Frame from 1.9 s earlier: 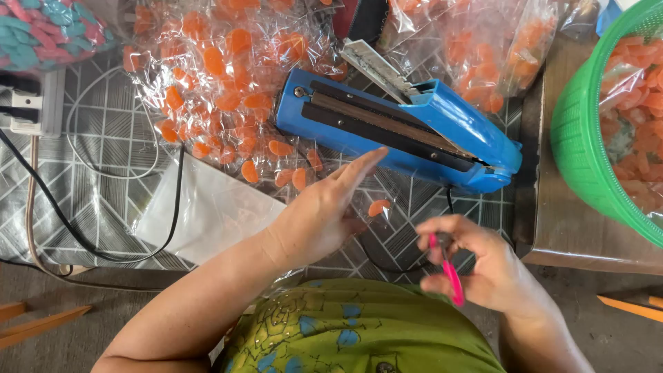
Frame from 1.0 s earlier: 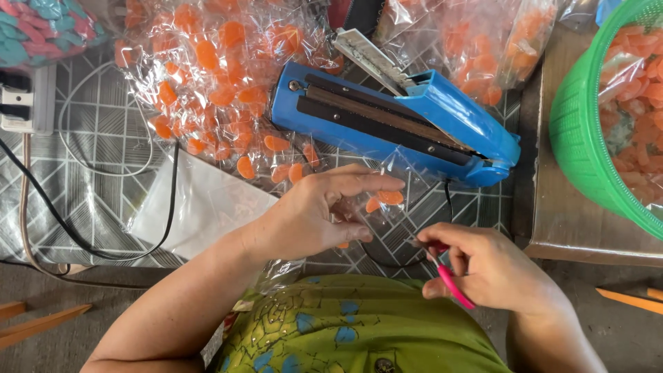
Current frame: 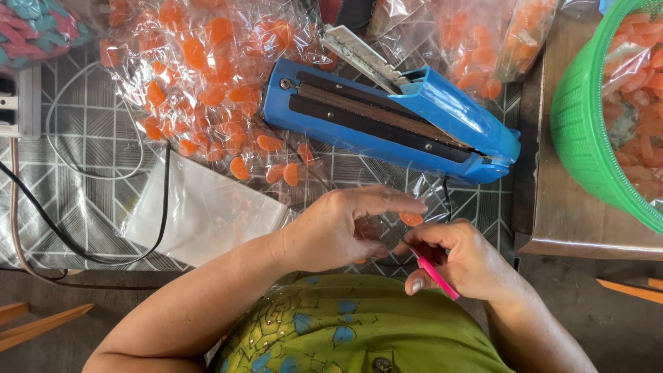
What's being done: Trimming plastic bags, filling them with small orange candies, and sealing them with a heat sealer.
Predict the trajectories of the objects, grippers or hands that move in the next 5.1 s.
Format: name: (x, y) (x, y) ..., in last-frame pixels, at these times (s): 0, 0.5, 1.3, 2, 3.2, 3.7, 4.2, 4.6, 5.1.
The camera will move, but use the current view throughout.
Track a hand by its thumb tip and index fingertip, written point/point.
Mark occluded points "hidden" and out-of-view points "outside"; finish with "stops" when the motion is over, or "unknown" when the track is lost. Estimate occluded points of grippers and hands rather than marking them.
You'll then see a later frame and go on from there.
pink-handled scissors: (426, 266) (422, 265) (455, 236) (398, 204) (422, 215) stops
clear packet with orange candies: (404, 220) (403, 222) (391, 195) hidden hidden hidden hidden hidden hidden
small clear plastic bag: hidden hidden hidden hidden (418, 244) (434, 220) (433, 218) (424, 194) (431, 220)
orange candy slice: hidden hidden hidden hidden hidden hidden hidden outside (576, 174)
left hand: (385, 248)/(423, 210) (385, 251)/(420, 211) (359, 211)/(381, 205) (253, 127)/(247, 111) (407, 234)/(399, 239) (420, 211)/(419, 222) (424, 213)/(419, 218) (405, 187)/(401, 200) (412, 209)/(427, 188)
right hand: (402, 291)/(401, 255) (397, 289)/(398, 257) (440, 258)/(456, 221) (406, 214)/(402, 194) (434, 275)/(456, 235) outside (649, 95)/(623, 77) outside (435, 211)/(439, 207)

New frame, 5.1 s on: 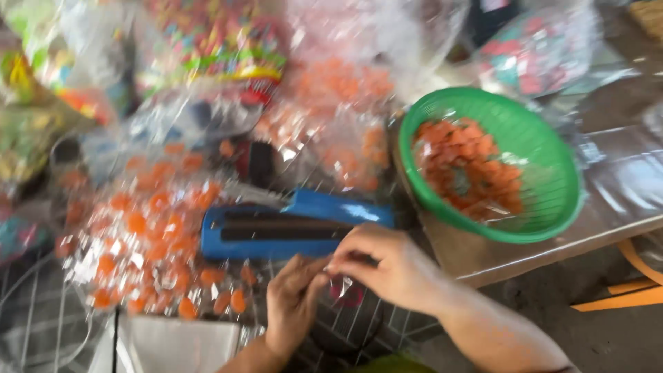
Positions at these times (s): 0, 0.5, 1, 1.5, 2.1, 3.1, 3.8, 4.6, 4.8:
small clear plastic bag: (338, 280) (344, 276) (340, 256) (347, 264) (329, 274) (312, 241) (316, 240) stops
orange candy slice: (403, 215) (340, 268) (338, 267) (347, 269) hidden (310, 252) (317, 238) stops
left hand: (325, 277)/(334, 259) (349, 293)/(347, 250) (338, 276)/(346, 259) (353, 288)/(346, 259) (347, 307)/(348, 298) (322, 252)/(313, 262) (323, 235)/(322, 251) (332, 248)/(332, 256) (321, 240)/(324, 255)
right hand: (331, 269)/(334, 266) (345, 268)/(340, 270) (472, 200)/(470, 190) (358, 258)/(355, 258) (327, 259)/(334, 258) (292, 183)/(283, 130) (276, 189)/(270, 152) (271, 189)/(271, 163) (269, 189)/(269, 162)

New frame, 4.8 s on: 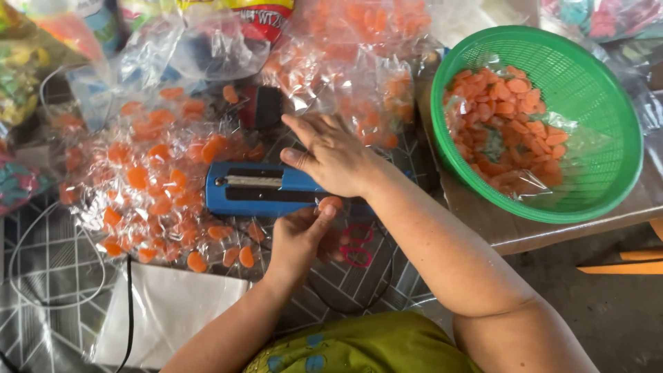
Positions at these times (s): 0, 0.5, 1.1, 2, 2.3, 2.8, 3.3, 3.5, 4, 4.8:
left hand: (335, 205)/(337, 219) (329, 201)/(335, 217) (327, 202)/(336, 220) (330, 205)/(338, 214) (319, 204)/(333, 203) (319, 206)/(334, 202) (331, 213)/(336, 228) (322, 206)/(329, 218) (327, 219)/(329, 220) (327, 209)/(329, 223)
right hand: (279, 149)/(280, 114) (283, 149)/(283, 122) (281, 151)/(285, 120) (369, 179)/(361, 166) (312, 140)/(296, 103) (275, 153)/(284, 118) (274, 151)/(285, 121) (273, 152)/(286, 124) stops

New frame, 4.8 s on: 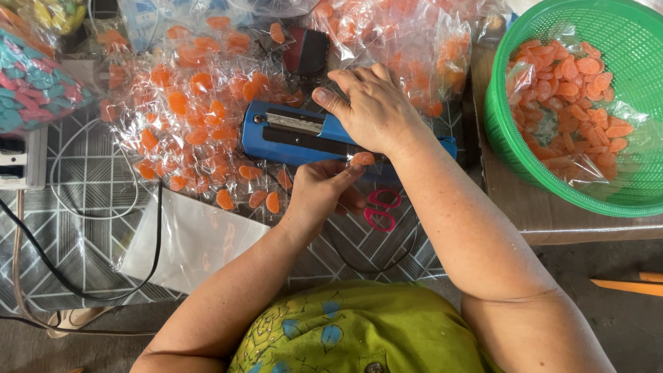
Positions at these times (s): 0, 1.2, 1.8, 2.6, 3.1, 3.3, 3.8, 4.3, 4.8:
orange candy slice: (363, 159) (364, 159) (363, 160) (363, 174) stops
left hand: (362, 164)/(361, 180) (363, 158)/(364, 168) (364, 160)/(367, 169) (362, 169)/(371, 175) (362, 171)/(373, 175) (366, 173)/(370, 182) (367, 179)/(370, 181) (366, 182)/(370, 182) (363, 173)/(368, 178)
right hand: (318, 94)/(333, 75) (403, 184)/(388, 149) (396, 174)/(367, 138) (374, 77)/(366, 36) (343, 90)/(350, 64) (342, 91)/(350, 66) (343, 90)/(353, 67) (342, 90)/(351, 72) (377, 78)/(374, 60)

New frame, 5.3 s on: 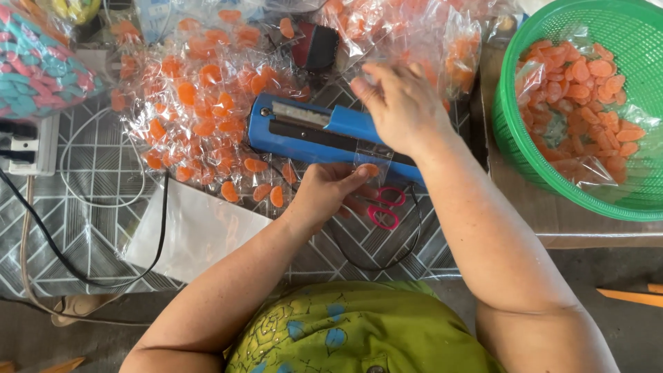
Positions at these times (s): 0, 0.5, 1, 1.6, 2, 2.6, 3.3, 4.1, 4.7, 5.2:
left hand: (368, 166)/(377, 171) (372, 170)/(377, 178) (374, 176)/(375, 180) (373, 178)/(375, 177) (371, 180)/(375, 176) (367, 167)/(378, 174) stops
right hand: (355, 82)/(364, 66) (349, 86)/(362, 64) (349, 85)/(362, 67) (349, 85)/(362, 67) (346, 87)/(360, 70) (381, 68)/(377, 57) (433, 188)/(444, 114) (412, 52)/(402, 7) (339, 77)/(353, 40) (338, 73)/(357, 42)

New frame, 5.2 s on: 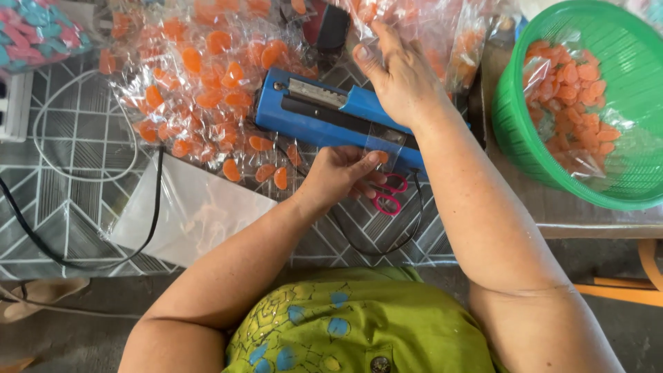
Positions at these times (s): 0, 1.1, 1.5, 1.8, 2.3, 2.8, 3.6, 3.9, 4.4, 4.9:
left hand: (377, 153)/(387, 160) (371, 170)/(349, 177) (469, 61)/(459, 33) (420, 59)/(391, 82) (434, 46)/(431, 58) (438, 54)/(417, 67) (338, 94)/(329, 92) (355, 178)/(348, 163) (377, 169)/(370, 168) (369, 139)/(366, 156)
right hand: (361, 49)/(375, 22) (357, 51)/(371, 37) (388, 66)/(393, 51) (408, 80)/(409, 65) (362, 117)/(366, 99) (300, 79)/(316, 63) (382, 36)/(376, 30) (465, 93)/(460, 75) (389, 167)/(383, 122) (404, 170)/(399, 125)

